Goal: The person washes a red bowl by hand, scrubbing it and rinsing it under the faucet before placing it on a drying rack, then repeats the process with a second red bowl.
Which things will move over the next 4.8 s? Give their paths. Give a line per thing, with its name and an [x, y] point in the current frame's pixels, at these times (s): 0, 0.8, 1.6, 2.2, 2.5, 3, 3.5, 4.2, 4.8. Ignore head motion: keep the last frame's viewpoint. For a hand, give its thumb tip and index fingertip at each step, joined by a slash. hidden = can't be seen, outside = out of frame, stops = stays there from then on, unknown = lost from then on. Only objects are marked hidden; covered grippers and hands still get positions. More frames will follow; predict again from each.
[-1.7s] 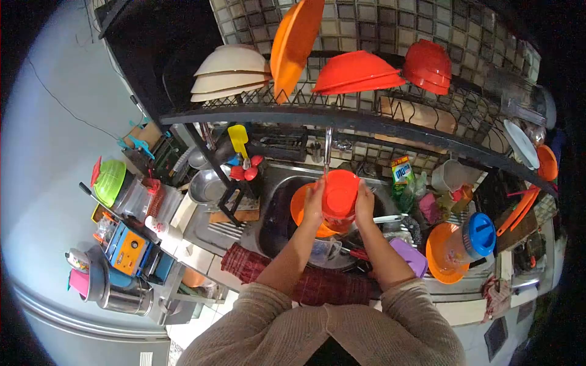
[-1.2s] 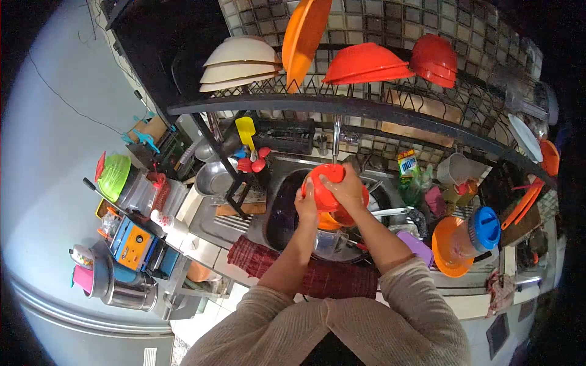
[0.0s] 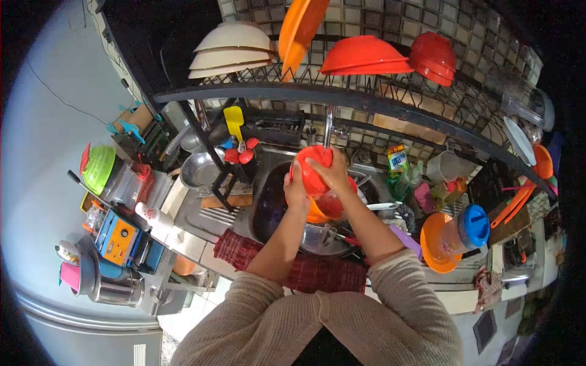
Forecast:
small red plastic bowl: [312, 169] [321, 171] [324, 168] [315, 166] [327, 182] [318, 174] [329, 171] [317, 175] [304, 173]
left hand: [295, 163]/[299, 164] [295, 163]/[300, 162] [312, 179]/[306, 171] [290, 169]/[307, 169] [309, 162]/[325, 164] [295, 161]/[311, 158] [297, 165]/[304, 167] [295, 169]/[304, 170] [277, 171]/[285, 169]
right hand: [320, 153]/[331, 149] [332, 152]/[338, 160] [330, 178]/[338, 168] [328, 176]/[333, 159] [347, 194]/[336, 176] [343, 169]/[333, 163] [351, 156]/[344, 156] [318, 160]/[330, 158] [329, 162]/[325, 162]

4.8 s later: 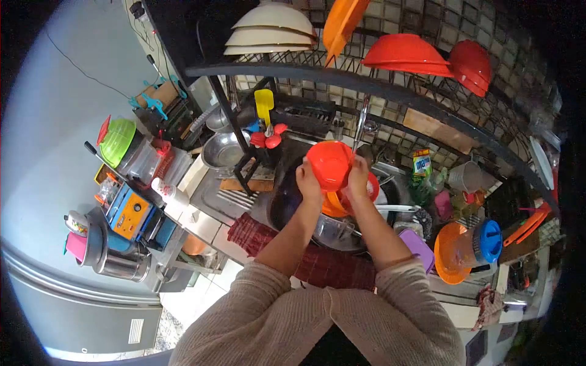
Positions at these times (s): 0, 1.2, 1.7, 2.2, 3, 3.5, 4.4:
small red plastic bowl: [330, 165] [344, 163] [365, 167] [338, 157] [345, 177] [327, 174] [360, 169]
left hand: [303, 160]/[311, 159] [316, 152]/[330, 155] [351, 165]/[349, 163] [294, 152]/[312, 157] [320, 160]/[325, 164] [289, 183]/[289, 192] [317, 168]/[320, 169]
right hand: [356, 157]/[351, 156] [373, 150]/[366, 159] [371, 181]/[372, 170] [354, 165]/[355, 147] [361, 158]/[359, 159] [331, 158]/[336, 156] [377, 174]/[369, 169]

